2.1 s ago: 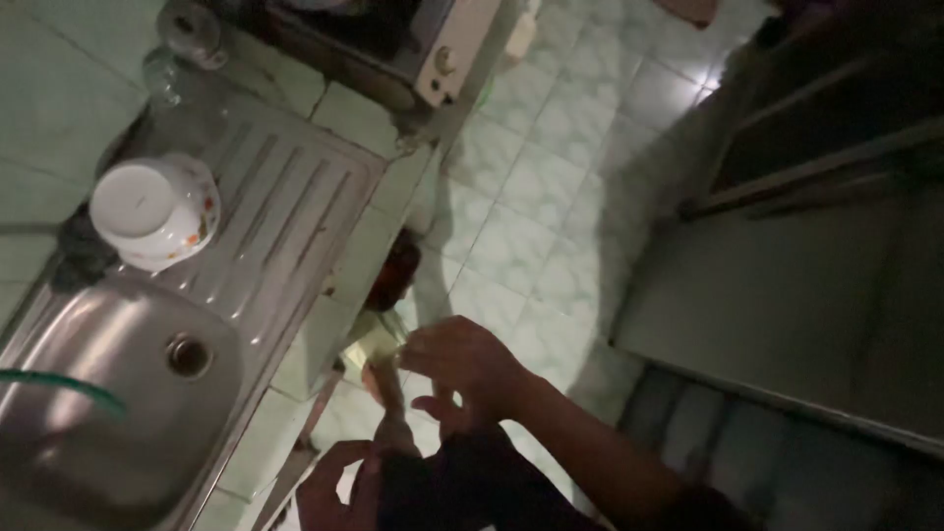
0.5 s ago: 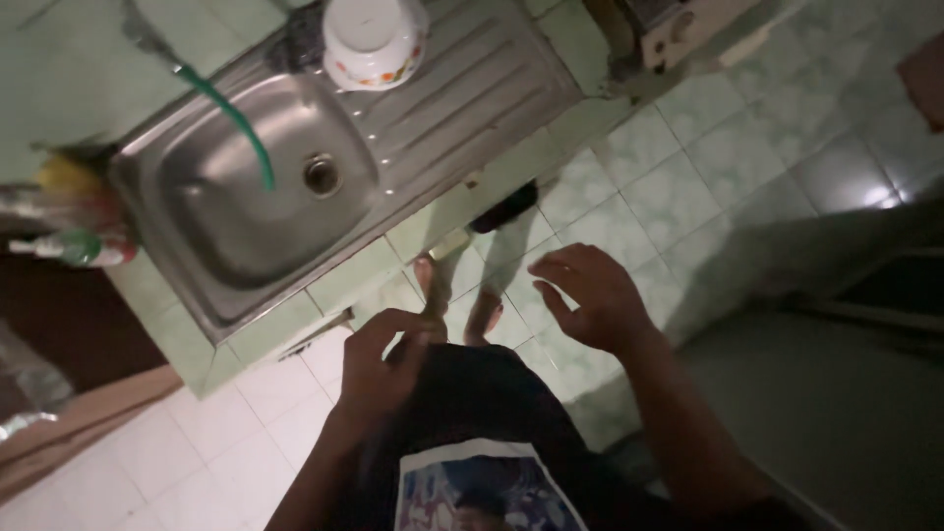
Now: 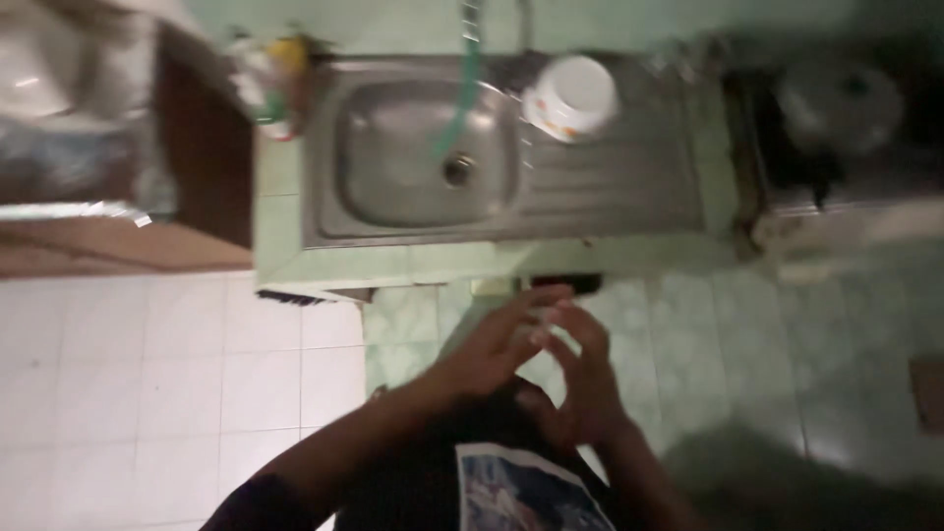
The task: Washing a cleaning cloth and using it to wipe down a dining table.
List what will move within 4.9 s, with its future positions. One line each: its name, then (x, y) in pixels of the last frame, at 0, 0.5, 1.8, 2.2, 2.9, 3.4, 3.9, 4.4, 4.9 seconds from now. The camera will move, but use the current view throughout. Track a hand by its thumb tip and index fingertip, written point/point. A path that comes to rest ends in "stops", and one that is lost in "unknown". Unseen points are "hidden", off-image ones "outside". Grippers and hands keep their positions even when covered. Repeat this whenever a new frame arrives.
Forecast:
left hand: (548, 348)/(559, 301) (35, 458)/(108, 350) outside outside outside outside outside outside outside
right hand: (519, 392)/(538, 333) outside/(8, 458) outside outside outside outside outside outside outside

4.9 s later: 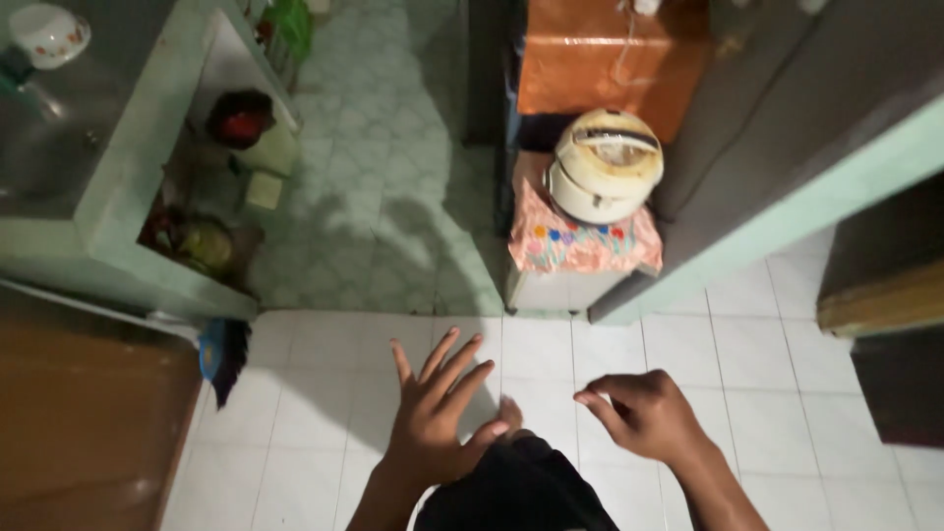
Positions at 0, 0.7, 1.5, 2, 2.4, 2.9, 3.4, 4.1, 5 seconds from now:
pink and white checked cloth: hidden hidden hidden outside outside outside outside outside (374, 138)
left hand: (505, 420)/(486, 367) (407, 104)/(382, 57) outside outside outside outside outside outside (390, 130)/(402, 159)
right hand: (586, 394)/(587, 391) (431, 77)/(413, 26) outside outside outside outside outside outside (336, 164)/(364, 185)

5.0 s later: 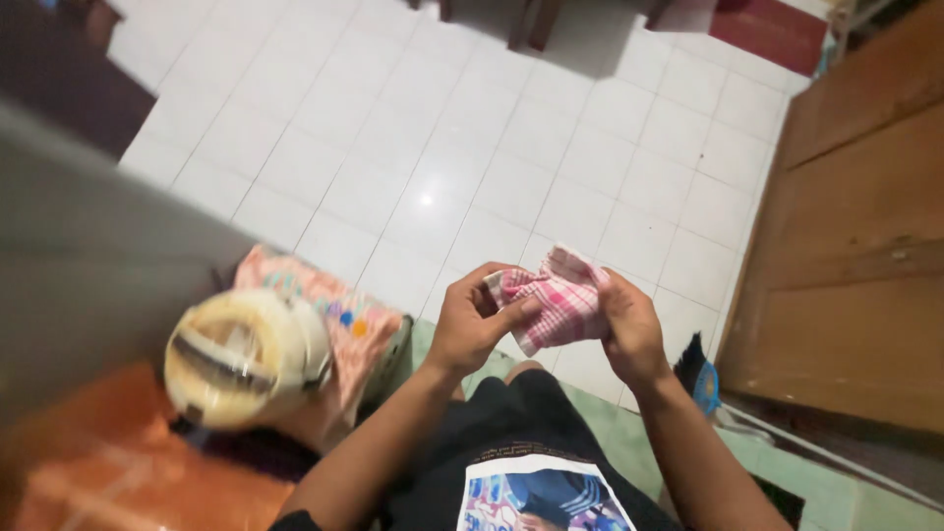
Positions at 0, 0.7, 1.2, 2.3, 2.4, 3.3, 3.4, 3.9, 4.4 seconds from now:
pink and white checked cloth: (553, 302) (652, 3) outside outside outside outside outside outside outside
left hand: (532, 308)/(527, 274) (634, 19)/(630, 12) outside outside outside outside outside outside outside
right hand: (601, 289)/(570, 279) outside/(671, 15) outside outside outside outside outside outside outside

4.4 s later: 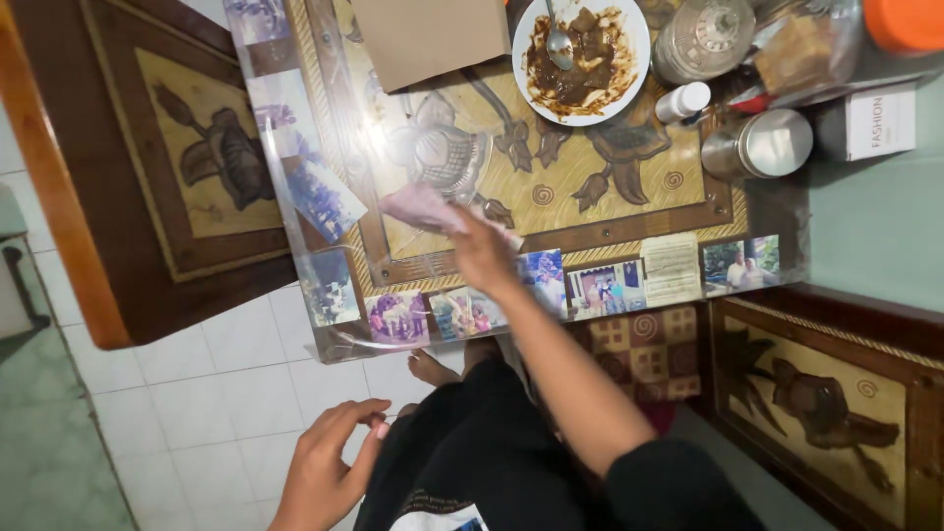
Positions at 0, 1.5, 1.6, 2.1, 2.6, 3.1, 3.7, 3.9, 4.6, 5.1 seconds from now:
pink and white checked cloth: (440, 214) (503, 142) (482, 136) (337, 272) (300, 95) (391, 309) (328, 355) (382, 290) (274, 32) outside
left hand: (380, 429)/(381, 407) (254, 513)/(250, 494) (262, 507)/(258, 487) (252, 480)/(250, 459) (246, 524)/(241, 504) outside outside outside outside outside
right hand: (460, 232)/(456, 201) (478, 160)/(478, 121) (451, 158)/(452, 114) (368, 251)/(369, 248) (298, 142)/(281, 110) (413, 302)/(426, 300) (355, 348)/(352, 332) (401, 292)/(395, 272) (242, 90)/(231, 44) outside

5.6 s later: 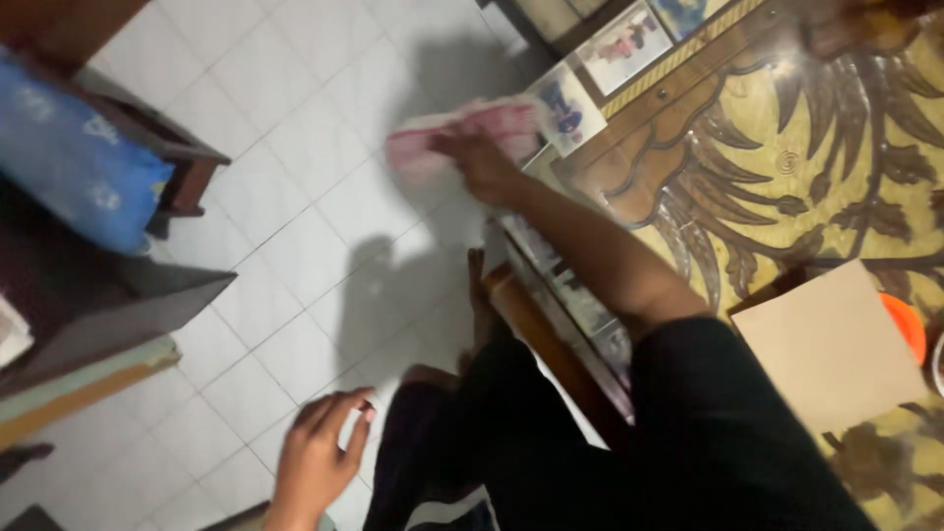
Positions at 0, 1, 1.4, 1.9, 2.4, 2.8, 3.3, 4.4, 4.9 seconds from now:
pink and white checked cloth: (460, 136) (750, 178) outside (639, 87) (763, 219) (494, 166) (603, 263) hidden outside
left hand: (364, 416)/(365, 397) outside outside outside outside outside outside unknown
right hand: (452, 163)/(427, 152) (783, 172)/(777, 165) outside (614, 113)/(630, 79) (732, 238)/(768, 233) (487, 166)/(499, 157) (584, 261)/(600, 256) unknown

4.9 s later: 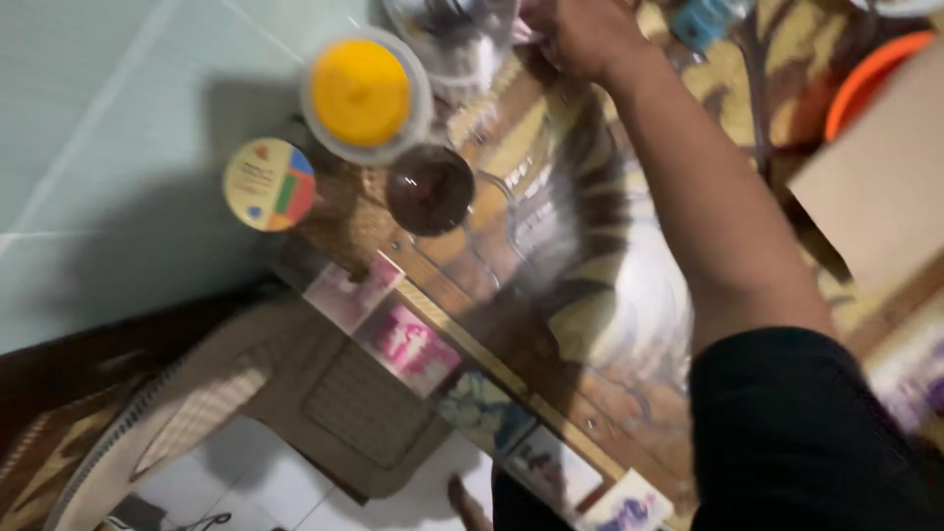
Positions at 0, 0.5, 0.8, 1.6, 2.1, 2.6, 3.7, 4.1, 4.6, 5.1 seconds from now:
pink and white checked cloth: (529, 24) (616, 78) (619, 266) (683, 300) (711, 520) outside outside outside outside outside
right hand: (553, 47)/(551, 37) (662, 103)/(651, 80) (644, 300)/(613, 287) (656, 344)/(662, 302) outside/(736, 522) outside outside outside outside outside

